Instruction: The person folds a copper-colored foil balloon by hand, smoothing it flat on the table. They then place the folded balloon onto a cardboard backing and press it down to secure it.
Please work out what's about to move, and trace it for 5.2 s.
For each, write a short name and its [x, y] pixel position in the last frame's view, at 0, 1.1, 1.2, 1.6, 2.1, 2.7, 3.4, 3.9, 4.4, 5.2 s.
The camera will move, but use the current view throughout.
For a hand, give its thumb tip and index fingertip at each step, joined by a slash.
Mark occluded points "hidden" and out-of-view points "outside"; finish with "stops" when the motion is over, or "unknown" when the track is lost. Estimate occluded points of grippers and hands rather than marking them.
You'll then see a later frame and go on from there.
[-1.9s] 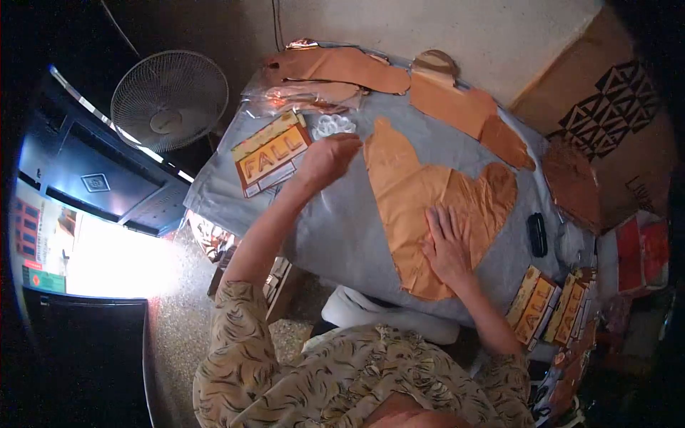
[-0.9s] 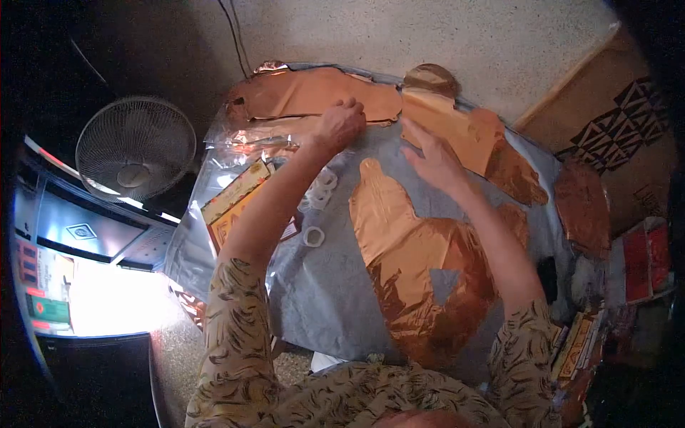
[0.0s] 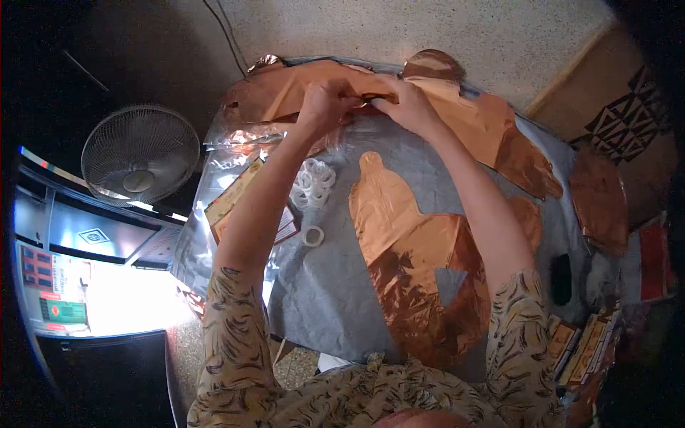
copper foil letter L balloon: [316, 81] [328, 76] [326, 76] [318, 69] [484, 215] [470, 297] [449, 281] stops
left hand: [359, 100]/[352, 98] [360, 115]/[361, 112] [362, 106]/[360, 106] [343, 93]/[325, 71] [349, 141]/[360, 128] [395, 244]/[383, 211] [384, 263]/[368, 228] [383, 271]/[368, 242] [390, 375]/[395, 364] [378, 376]/[395, 367]
right hand: [377, 95]/[371, 73] [379, 94]/[376, 97] [377, 95]/[372, 95] [372, 80]/[373, 72] [552, 324]/[550, 317] [430, 381]/[432, 353] [445, 306]/[461, 274] [444, 297]/[463, 264] [444, 298]/[463, 265] unknown

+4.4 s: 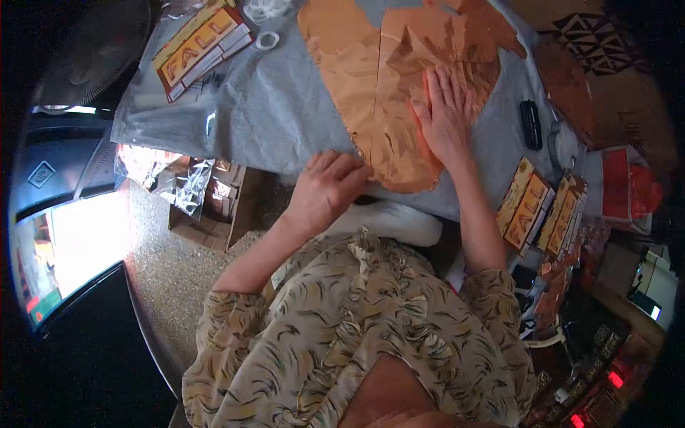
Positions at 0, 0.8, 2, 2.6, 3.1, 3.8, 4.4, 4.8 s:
copper foil letter L balloon: [415, 83] [417, 86] [413, 85] [406, 94] stops
left hand: [361, 189]/[367, 168] [347, 194]/[367, 178] [385, 55]/[392, 28] [465, 23]/[465, 21] [470, 11]/[468, 9] [483, 6]/[468, 2] outside unknown

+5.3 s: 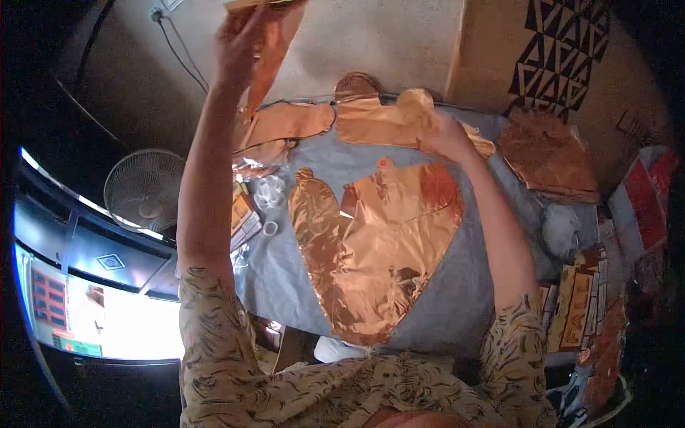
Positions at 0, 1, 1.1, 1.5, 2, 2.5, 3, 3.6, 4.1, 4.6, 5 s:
copper foil letter F balloon: [273, 43] [413, 244] [404, 265] [321, 296] [352, 267] [348, 278] [357, 269] [347, 272] [346, 275] [343, 272] [342, 270]
left hand: [251, 14]/[255, 9] [361, 205]/[363, 193] [352, 194]/[354, 185] [321, 163]/[318, 160] [337, 187]/[334, 168] [332, 240]/[334, 228] [332, 243]/[333, 232] [334, 241]/[333, 229] [335, 244]/[335, 229] [334, 248]/[331, 228] [337, 251]/[333, 233]
right hand: [417, 129]/[422, 115] [504, 291]/[492, 270] [462, 358]/[453, 338] [339, 365]/[336, 357] [361, 329]/[351, 324] [369, 334]/[361, 319] [380, 260]/[377, 232] [362, 267]/[361, 240] stops

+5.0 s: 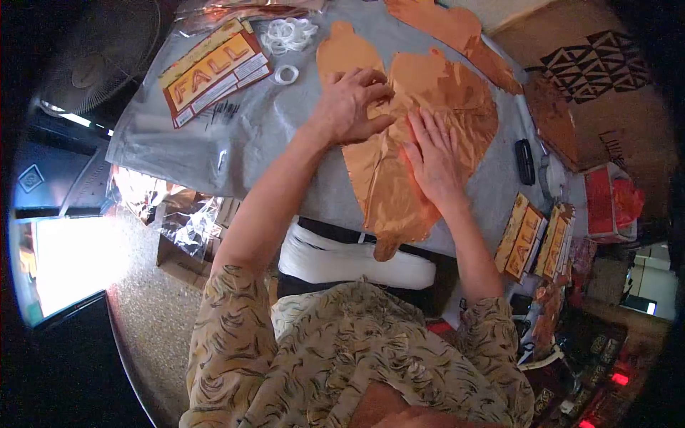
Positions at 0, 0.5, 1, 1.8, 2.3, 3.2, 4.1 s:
copper foil letter A balloon: [362, 152] [362, 152] [365, 116] [361, 125] [389, 137] [403, 130] [407, 149]
copper foil letter F balloon: [411, 141] [411, 141] [415, 142] [418, 147] [421, 146] [422, 145] [418, 156]
left hand: [390, 120]/[389, 98] [391, 119]/[388, 97] [357, 89]/[335, 76] [360, 98]/[327, 95] [417, 88]/[396, 66] [400, 113]/[410, 91] [402, 135]/[417, 98]
right hand: [407, 144]/[414, 113] [408, 144]/[413, 112] [409, 144]/[415, 115] [405, 145]/[417, 116] [404, 145]/[417, 116] [409, 147]/[418, 126] [387, 239]/[370, 218]

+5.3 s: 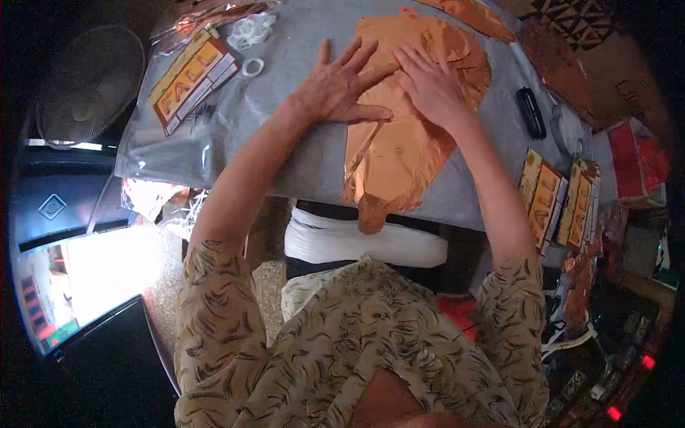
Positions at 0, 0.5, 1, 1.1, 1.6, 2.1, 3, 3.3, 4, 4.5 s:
copper foil letter A balloon: [392, 123] [393, 121] [400, 111] [398, 108] [406, 105] [402, 105] [399, 114] stops
copper foil letter F balloon: [400, 123] [401, 121] [410, 113] [409, 111] [414, 110] [413, 108] [408, 117] [407, 117] stops
left hand: [387, 118]/[393, 63] [370, 169]/[381, 107] [409, 83]/[419, 44] [405, 63]/[417, 35] [413, 69]/[411, 41] [412, 75]/[414, 48] [417, 74]/[420, 56] [417, 74]/[419, 58] [417, 73]/[419, 50] [419, 73]/[416, 41]
right hand: [402, 75]/[399, 47] [401, 74]/[401, 47] [399, 76]/[398, 49] [401, 79]/[396, 53] [429, 58]/[423, 45] [456, 36]/[471, 43] [454, 72]/[450, 49] [438, 82]/[442, 55] [432, 79]/[433, 50] [432, 80]/[428, 51]

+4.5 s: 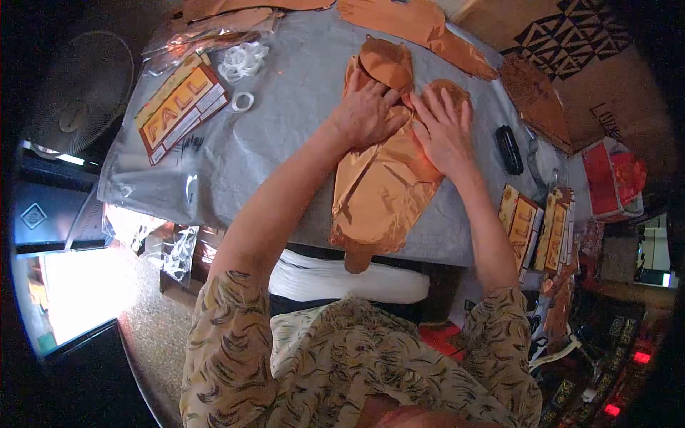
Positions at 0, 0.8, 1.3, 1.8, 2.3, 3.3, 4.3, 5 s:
copper foil letter F balloon: [390, 155] [398, 148] [395, 153] [393, 154] [396, 155] [394, 158] [378, 168] [377, 166]
left hand: [406, 117]/[404, 84] [373, 75]/[370, 45] [402, 121]/[412, 102] [397, 122]/[406, 104] [399, 116]/[405, 105] [398, 115]/[405, 105] [398, 119]/[408, 98] [394, 117]/[406, 100]
right hand: [417, 123]/[415, 94] [415, 122]/[418, 97] [417, 121]/[418, 99] [413, 69]/[410, 55] [419, 60]/[419, 42] [451, 86]/[464, 87] [411, 81]/[414, 83] [411, 127]/[420, 104]

